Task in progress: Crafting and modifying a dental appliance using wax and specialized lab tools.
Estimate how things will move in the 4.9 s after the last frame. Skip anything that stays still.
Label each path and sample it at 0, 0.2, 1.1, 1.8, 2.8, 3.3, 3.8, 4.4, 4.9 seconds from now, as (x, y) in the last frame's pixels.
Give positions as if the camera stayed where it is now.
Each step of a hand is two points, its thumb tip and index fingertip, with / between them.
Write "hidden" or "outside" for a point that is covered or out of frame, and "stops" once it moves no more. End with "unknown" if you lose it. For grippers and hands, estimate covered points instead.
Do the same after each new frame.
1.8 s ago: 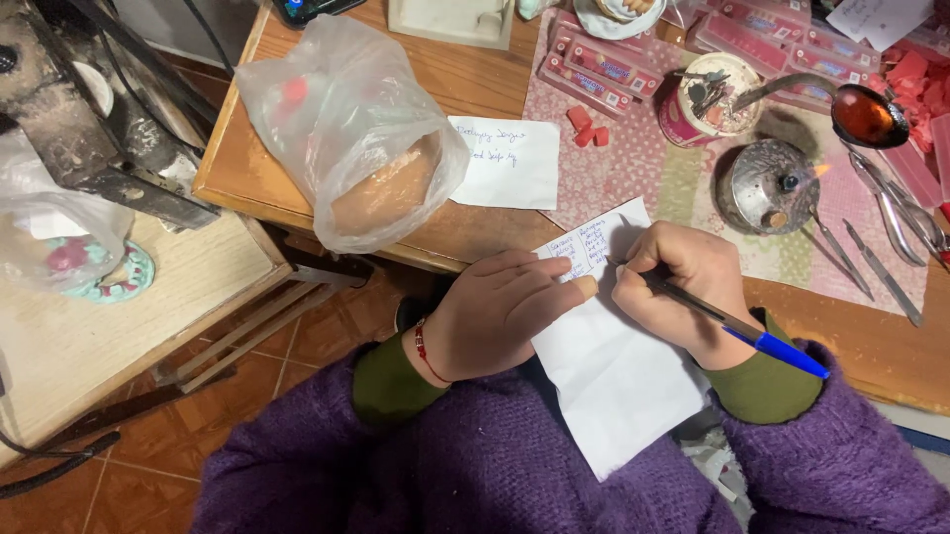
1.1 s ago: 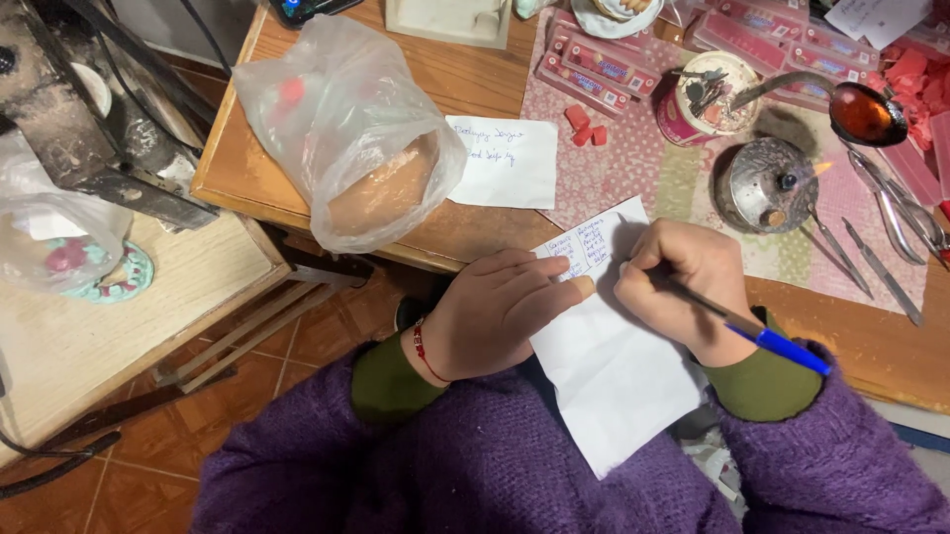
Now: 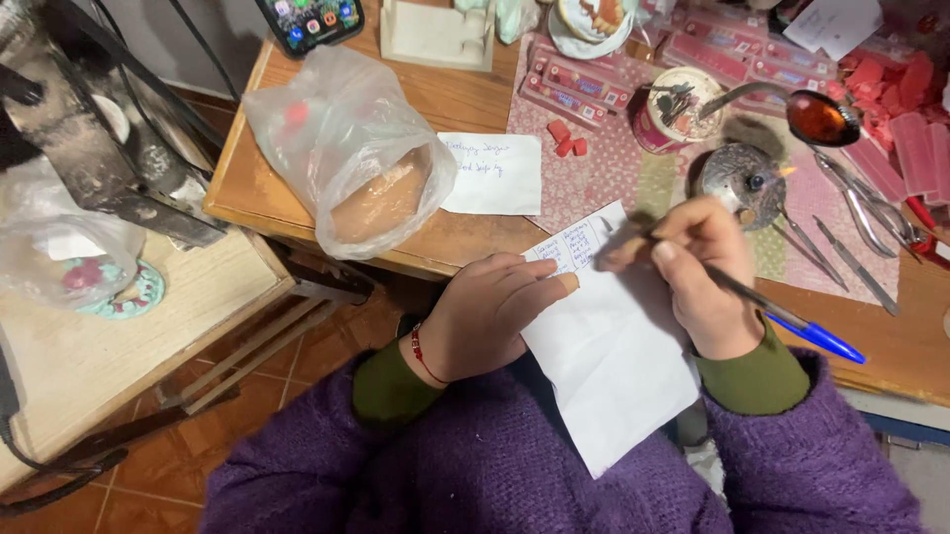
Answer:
blue-capped ballpoint pen: (751, 297) (724, 282) (878, 170) (836, 168) stops
large white paper sheet with handwritten list: (606, 344) (612, 353) (640, 354) (810, 501) hidden hidden hidden hidden hidden
small white handwritten note: (488, 174) (488, 174) (488, 174) (488, 174) (488, 174) (488, 174) (488, 174) (497, 124) (497, 82)
translucent plastic bag with dental casts: (347, 151) (347, 151) (347, 151) (347, 151) (347, 151) (347, 151) (347, 151) (352, 116) (333, 126)
left hand: (529, 313)/(568, 283) (534, 313)/(570, 283) (563, 309)/(595, 264) (761, 424)/(865, 406) outside (648, 451)/(697, 440) (477, 321)/(468, 313) (333, 184)/(326, 143) (283, 169)/(288, 112)
right hand: (661, 240)/(668, 235) (656, 226)/(655, 223) (881, 209)/(921, 226) outside unknown

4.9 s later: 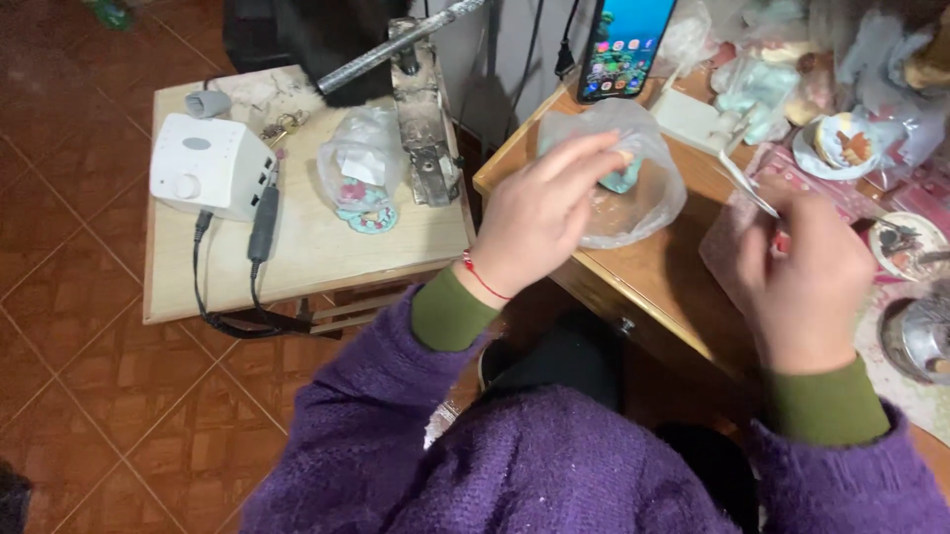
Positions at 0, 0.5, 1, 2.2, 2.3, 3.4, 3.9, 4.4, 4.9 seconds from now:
translucent plastic bag with dental casts: (612, 174) (617, 148) (610, 177) (596, 191) stops
teal dental model with pink palate plate: (355, 194) (355, 194) (355, 194) (342, 190) (345, 189) (708, 313) (722, 297) (729, 300) (755, 312)
small red wax block: (764, 230) (764, 230) (764, 230) (764, 230) (764, 230) (764, 230) (795, 262) (834, 302) (867, 394)
left hand: (585, 190)/(622, 156) (590, 198)/(652, 160) (576, 258)/(635, 231) (352, 192)/(322, 163) (356, 192)/(320, 159) (709, 303)/(732, 250) (725, 306)/(749, 238) (731, 335)/(762, 255) (764, 354)/(803, 275)
right hand: (743, 225)/(744, 219) (607, 207)/(604, 179) (574, 199)/(554, 140) (614, 337)/(614, 326) (615, 339)/(616, 329) (811, 278)/(813, 271) (759, 224)/(775, 233) (842, 305)/(865, 299) (885, 401)/(889, 389)

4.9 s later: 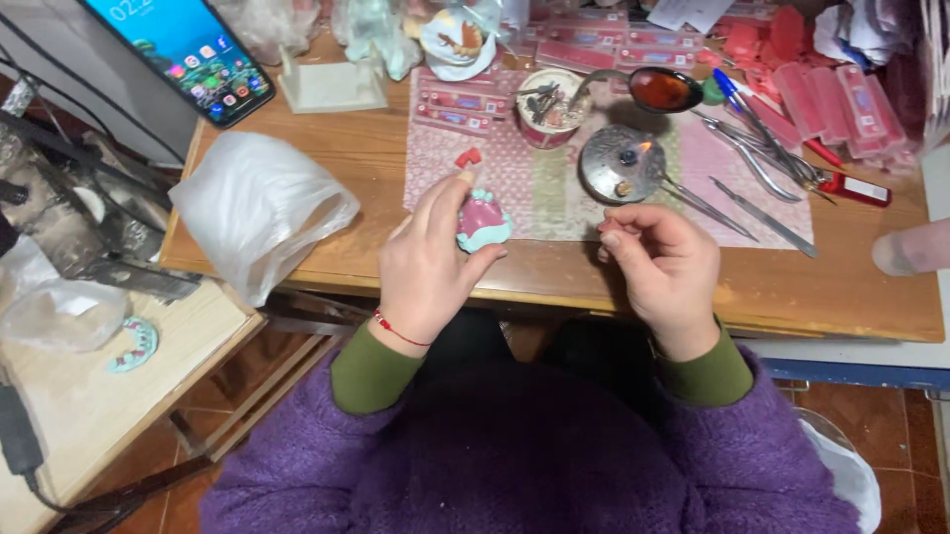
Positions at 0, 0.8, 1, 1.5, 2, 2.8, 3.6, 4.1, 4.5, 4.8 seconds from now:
small red wax block: (610, 227) (611, 253) (607, 241) (606, 233) (606, 246) (594, 250) (638, 144) (630, 150) (638, 143) (643, 147)
double-ended metal wax carver: (708, 209) (708, 209) (707, 201) (717, 232) (729, 269) (702, 261) (720, 185) (714, 181) (720, 182) (726, 186)
left hand: (502, 255)/(467, 177) (615, 263)/(611, 243) (611, 253)/(610, 231) (603, 246)/(608, 218) (603, 257)/(612, 232) (594, 265)/(595, 229) (491, 253)/(457, 176) (488, 260)/(460, 170) (493, 263)/(467, 170) (497, 266)/(470, 169)
right hand: (610, 232)/(610, 218) (641, 261)/(648, 255) (740, 227)/(757, 234) (739, 229)/(746, 218) (662, 258)/(690, 246) (636, 256)/(649, 249) (687, 173)/(713, 167) (688, 170)/(710, 168) (698, 166)/(718, 176) (708, 163)/(725, 183)

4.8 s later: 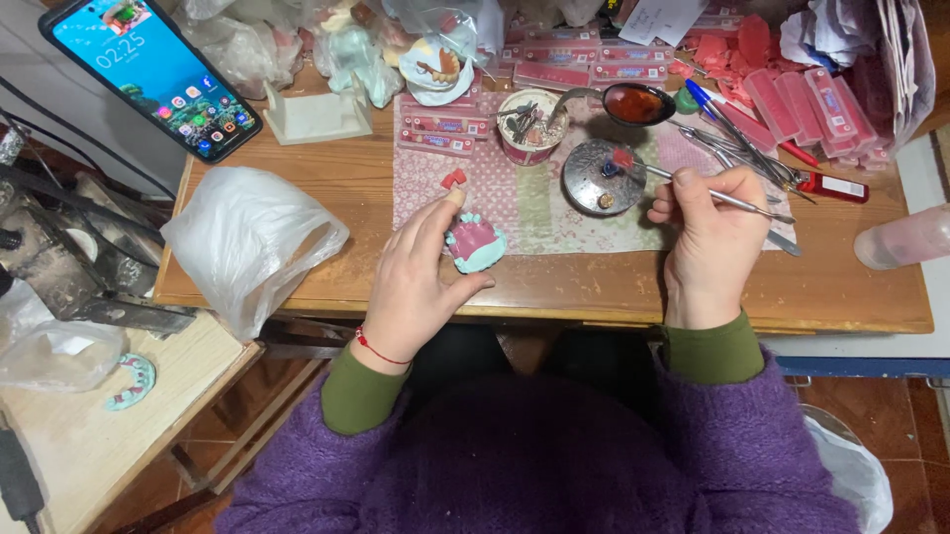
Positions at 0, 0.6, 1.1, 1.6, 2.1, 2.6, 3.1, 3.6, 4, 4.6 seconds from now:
small red wax block: (622, 159) (567, 203) (549, 221) (561, 216) (612, 161) (616, 163) (562, 209) (556, 227) (502, 199) (535, 235)
double-ended metal wax carver: (705, 191) (650, 219) (642, 231) (647, 226) (684, 200) (691, 197) (648, 217) (639, 226) (763, 236) (737, 217)
left hand: (487, 282)/(455, 190) (528, 253)/(506, 184) (562, 239)/(545, 169) (523, 209)/(527, 170) (500, 196)/(491, 168) (510, 195)/(505, 150) (563, 238)/(561, 162) (562, 239)/(560, 176) (513, 215)/(483, 153) (538, 238)/(534, 185)
right hand: (686, 171)/(704, 189) (644, 213)/(653, 215) (623, 227)/(637, 228) (636, 221)/(645, 223) (664, 188)/(685, 185) (673, 187)/(694, 187) (642, 213)/(651, 212) (634, 221)/(640, 222) (749, 217)/(744, 221) (628, 241)/(637, 236)

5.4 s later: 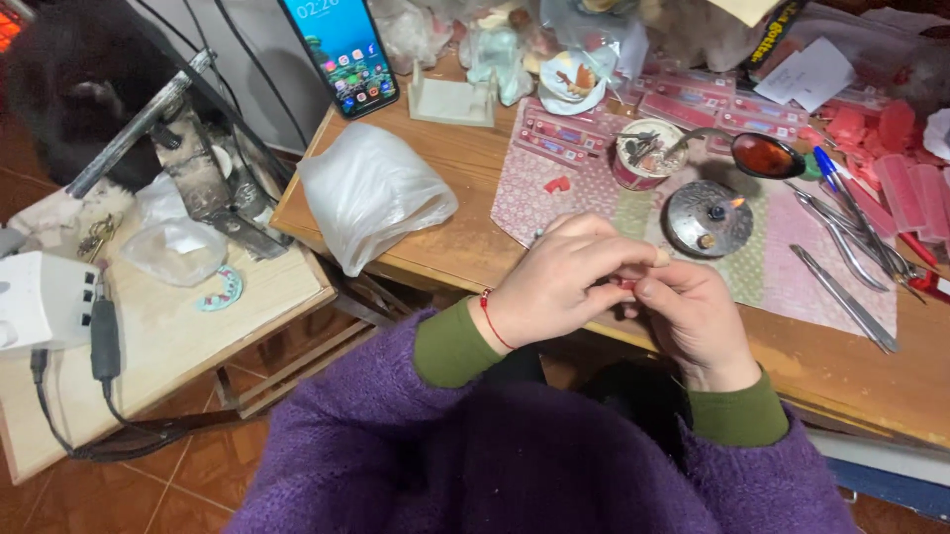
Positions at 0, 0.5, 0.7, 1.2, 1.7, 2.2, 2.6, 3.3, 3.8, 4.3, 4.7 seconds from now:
small red wax block: (628, 282) hidden hidden hidden hidden hidden (663, 268) (658, 283) (705, 247) (748, 214) (749, 209)
left hand: (631, 289)/(651, 255) (639, 303)/(669, 281) (641, 308)/(665, 290) (647, 295)/(684, 247) (661, 296)/(698, 255) (665, 277)/(688, 247) (651, 275)/(651, 217) (645, 282)/(639, 230) (649, 287)/(645, 235) (563, 278)/(560, 210) (567, 295)/(578, 215)
right hand: (644, 282)/(626, 275) (644, 281)/(626, 283) (646, 279)/(622, 274) (653, 271)/(631, 279) (653, 269)/(634, 279) (666, 262)/(638, 270) (679, 270)/(651, 264) (665, 290)/(675, 277) (668, 288)/(679, 277) (738, 229)/(757, 209) (742, 224)/(757, 204)

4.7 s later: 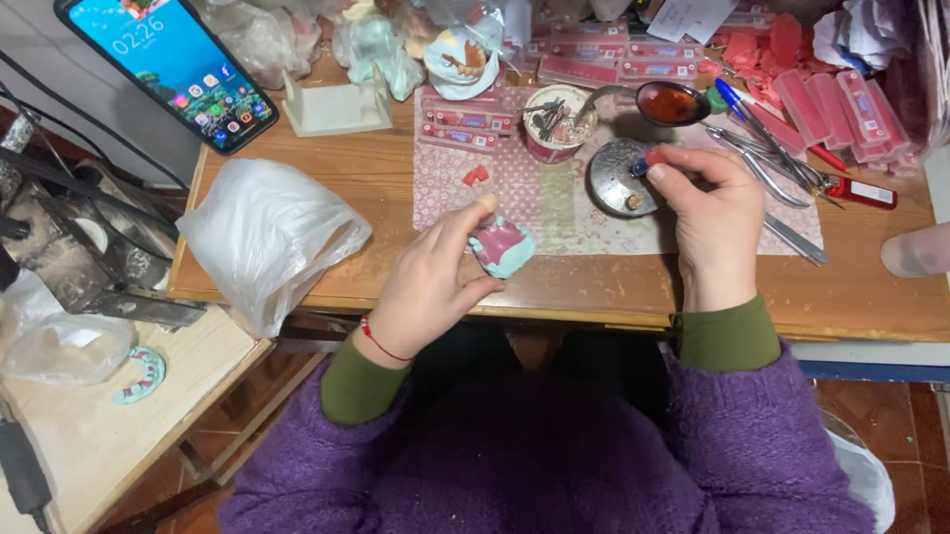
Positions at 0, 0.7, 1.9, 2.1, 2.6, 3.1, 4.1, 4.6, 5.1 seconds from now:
teal dental model with pink palate plate: (500, 246) (506, 250) (510, 251) (510, 249) (513, 249) (513, 250) (516, 249) (521, 233) (520, 230)
small red wax block: (655, 159) (512, 221) (508, 226) (510, 225) (507, 228) (506, 229) (510, 229) (534, 216) (541, 230)
left hand: (498, 286)/(488, 202) (504, 289)/(484, 216) (498, 276)/(481, 211) (502, 273)/(482, 211) (495, 264)/(469, 204) (508, 233)/(492, 176) (511, 240)/(497, 167) (475, 179)/(473, 147) (467, 199)/(464, 159)
right hand: (651, 175)/(660, 152) (517, 230)/(520, 214) (508, 233)/(512, 216) (509, 233)/(513, 217) (522, 244)/(520, 209) (526, 236)/(526, 207) (528, 232)/(540, 195) (538, 231)/(565, 189) (525, 256)/(550, 210)

